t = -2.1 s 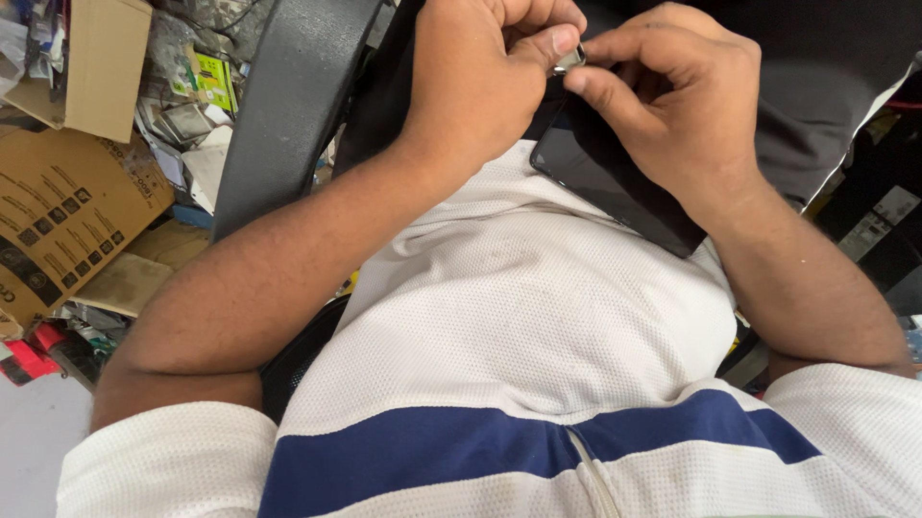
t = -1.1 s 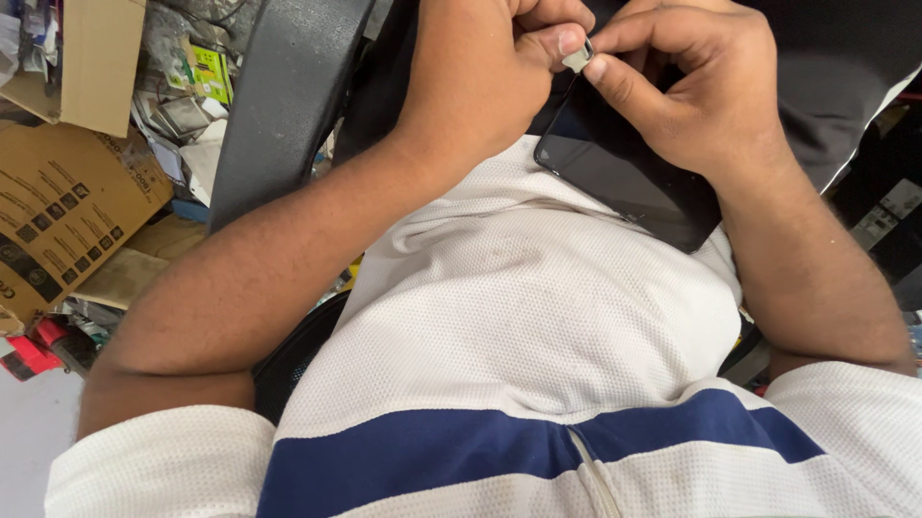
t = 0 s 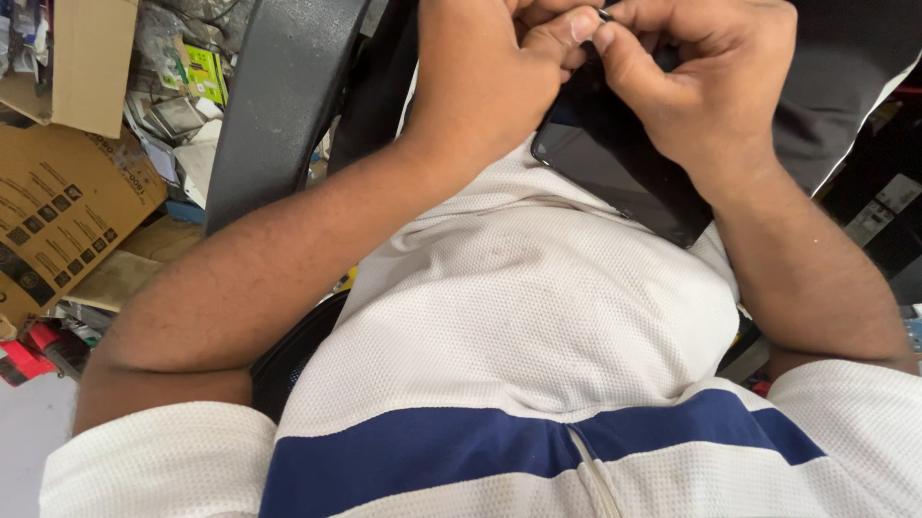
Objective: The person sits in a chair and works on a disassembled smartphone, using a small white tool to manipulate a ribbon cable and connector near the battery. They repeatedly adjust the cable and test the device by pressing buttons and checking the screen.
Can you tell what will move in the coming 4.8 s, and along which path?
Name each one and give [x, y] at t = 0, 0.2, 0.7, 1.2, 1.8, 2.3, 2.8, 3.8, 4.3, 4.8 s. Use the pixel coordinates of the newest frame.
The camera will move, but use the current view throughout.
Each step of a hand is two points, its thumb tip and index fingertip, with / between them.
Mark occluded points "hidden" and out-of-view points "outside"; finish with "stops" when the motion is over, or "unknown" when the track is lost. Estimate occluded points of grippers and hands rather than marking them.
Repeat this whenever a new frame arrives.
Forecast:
black smartphone with exposed battery: [622, 155] [622, 155] [622, 155] [622, 155] [622, 155] [622, 155] [622, 155] [622, 155] [652, 193] [745, 327]
small wired phone component with off-white tape: [601, 19] [596, 21] [587, 18] [573, 31] [571, 36] [576, 37] [574, 25] [580, 24] [600, 46] [686, 151]
left hand: outside outside [613, 13]/[590, 17] [572, 25]/[569, 31] [567, 17]/[572, 13] [578, 20]/[583, 22] [576, 9]/[557, 28] outside/[552, 35] [591, 33]/[586, 42] [685, 123]/[687, 123]
right hand: [598, 17]/[602, 22] [601, 30]/[601, 25] [605, 34]/[614, 26] [586, 58]/[596, 45] [599, 42]/[606, 36] [589, 47]/[594, 41] [593, 46]/[593, 33] [657, 182]/[703, 95] [654, 221]/[698, 146] [769, 266]/[745, 258]

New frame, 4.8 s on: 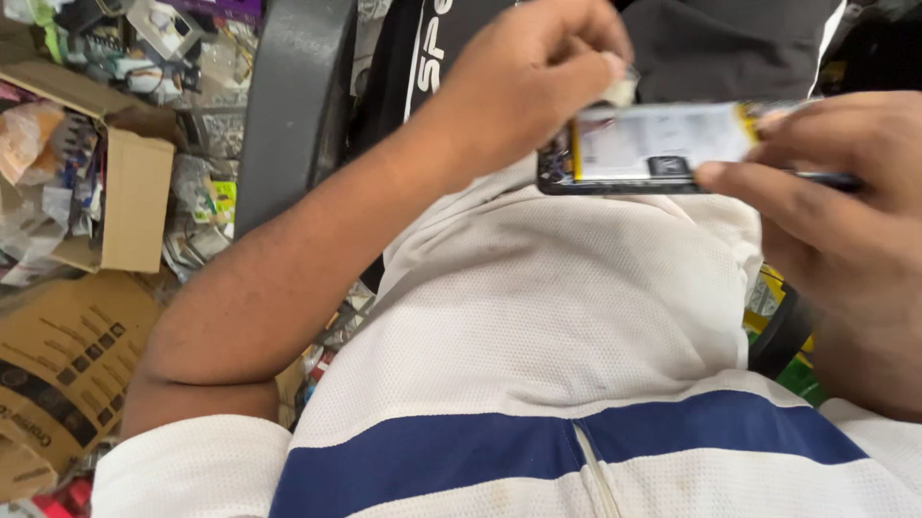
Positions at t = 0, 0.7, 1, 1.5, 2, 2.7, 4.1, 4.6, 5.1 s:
black smartphone with exposed battery: [689, 147] [810, 425] outside [679, 86] [687, 99] [639, 139] [617, 133] [620, 156] [624, 139]
small wired phone component with off-white tape: [621, 89] [716, 128] [686, 101] hidden hidden hidden hidden hidden hidden
left hand: [609, 63]/[614, 68] [719, 101]/[725, 86] [670, 76]/[696, 77] [595, 55]/[689, 57] [592, 17]/[698, 77] [593, 41]/[700, 84] [577, 35]/[652, 71] [581, 36]/[677, 83] [576, 28]/[657, 69]
right hand: [749, 182]/[715, 169] [774, 285]/[739, 260] [817, 193]/outside [651, 129]/[764, 34] [629, 199]/[852, 73] [619, 214]/[747, 126] [588, 181]/[680, 90] [557, 203]/[631, 110] [573, 191]/[666, 146]

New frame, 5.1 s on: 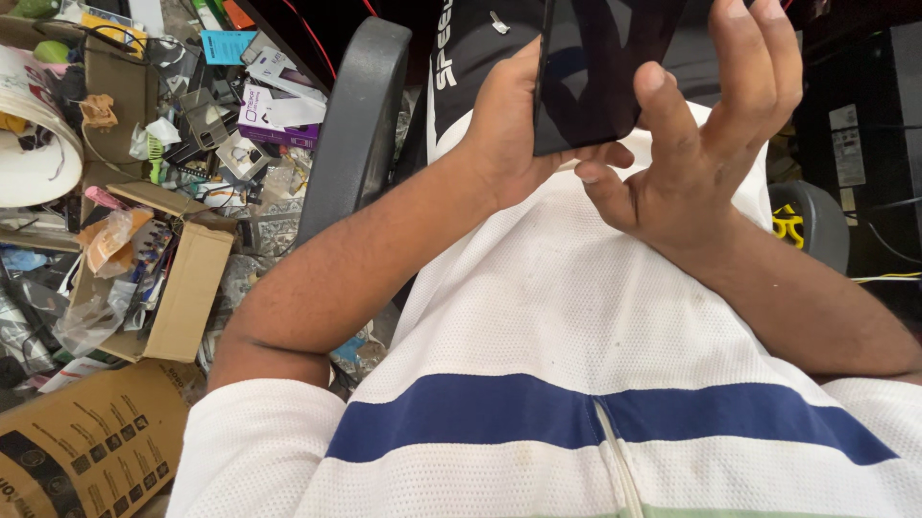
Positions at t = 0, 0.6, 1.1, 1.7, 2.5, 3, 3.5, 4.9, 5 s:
black smartphone with exposed battery: [608, 46] [596, 52] [587, 49] [582, 45] [587, 42] [587, 42] [587, 42] [826, 112] [828, 120]
left hand: [559, 27]/[627, 50] [545, 25]/[643, 47] [537, 31]/[640, 52] [538, 21]/[642, 38] [535, 13]/[644, 31] [535, 13]/[644, 31] [536, 17]/[645, 33] [674, 122]/[663, 86] [677, 127]/[662, 95]
right hand: [582, 164]/[646, 80] [593, 163]/[630, 81] [564, 178]/[595, 96] [602, 159]/[665, 89] [597, 157]/[661, 88] [598, 153]/[660, 91] [596, 154]/[658, 92] [853, 225]/[835, 41] [897, 240]/[825, 36]

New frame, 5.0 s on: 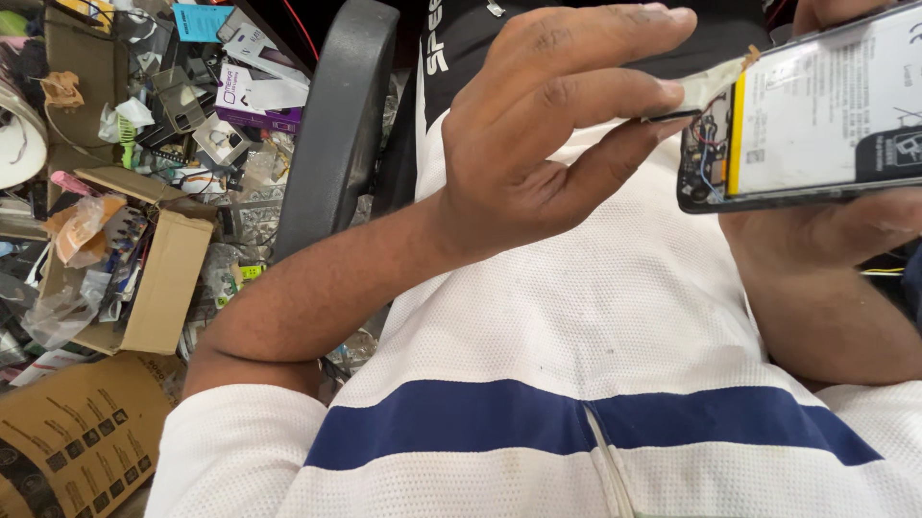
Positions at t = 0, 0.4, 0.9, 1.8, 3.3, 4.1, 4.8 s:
black smartphone with exposed battery: [833, 118] [836, 116] [868, 100] [846, 94] [846, 82] [830, 77] [844, 68]
small wired phone component with off-white tape: [691, 96] [698, 108] [723, 132] [729, 173] [730, 140] [703, 148] [731, 148]
left hand: [677, 124]/[664, 89] [693, 144]/[669, 106] [680, 178]/[704, 137] [683, 195]/[720, 185] [683, 175]/[723, 140] [686, 173]/[681, 169] [693, 177]/[712, 168]
right hand: [898, 246]/[833, 29] outside/[824, 34] [902, 108]/[817, 39] [847, 122]/[792, 67] [817, 111]/[773, 48] [817, 108]/[765, 36] [817, 126]/[768, 60]

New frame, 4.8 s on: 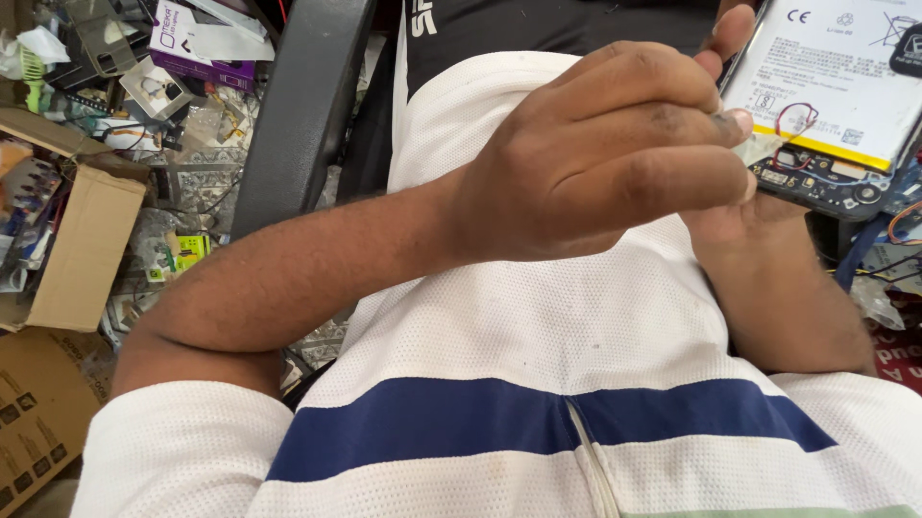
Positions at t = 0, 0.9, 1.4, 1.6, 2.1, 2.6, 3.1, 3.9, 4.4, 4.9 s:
black smartphone with exposed battery: [836, 75] [804, 29] [725, 24] [706, 25] [714, 20] [695, 21] [686, 4] outside stops
left hand: [705, 174]/[739, 167] [644, 78]/[691, 29] [628, 153]/[631, 121] [639, 160]/[634, 87] [650, 155]/[632, 39] [650, 156]/outside [650, 145]/outside [655, 120]/outside [653, 115]/outside [647, 113]/outside
right hand: [804, 131]/[762, 58] [910, 50]/outside [745, 82]/outside [713, 119]/outside [700, 117]/outside [749, 125]/outside [755, 106]/outside [593, 41]/[563, 27] [589, 37]/[563, 41] [590, 41]/[562, 51]

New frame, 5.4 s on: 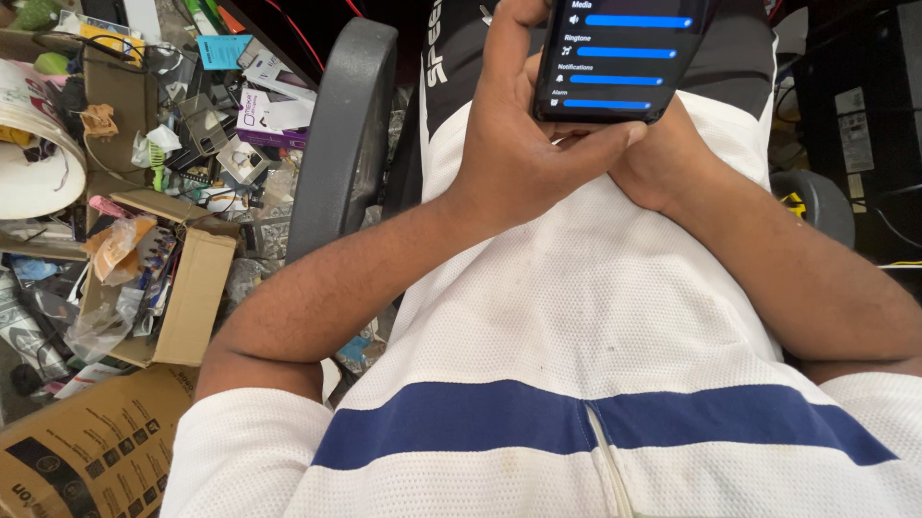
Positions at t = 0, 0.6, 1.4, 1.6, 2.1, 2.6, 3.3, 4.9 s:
black smartphone with exposed battery: [628, 20] [619, 17] [778, 44] [805, 65] [835, 89] [812, 89] [775, 98] [760, 69]
small wired phone component with off-white tape: hidden hidden hidden [697, 137] [702, 157] [695, 126] [684, 89] hidden
left hand: [633, 128]/outside [628, 123]/outside [631, 104]/[677, 92] [680, 180]/[713, 172] [666, 201]/[684, 137] [657, 160]/[673, 104] [625, 109]/[651, 81] unknown
right hand: [580, 78]/[558, 86] [594, 69]/[565, 76] [888, 69]/[722, 22] outside/[759, 24] [905, 102]/[758, 21] [828, 99]/[715, 42] [777, 88]/[691, 59] [755, 73]/[695, 58]

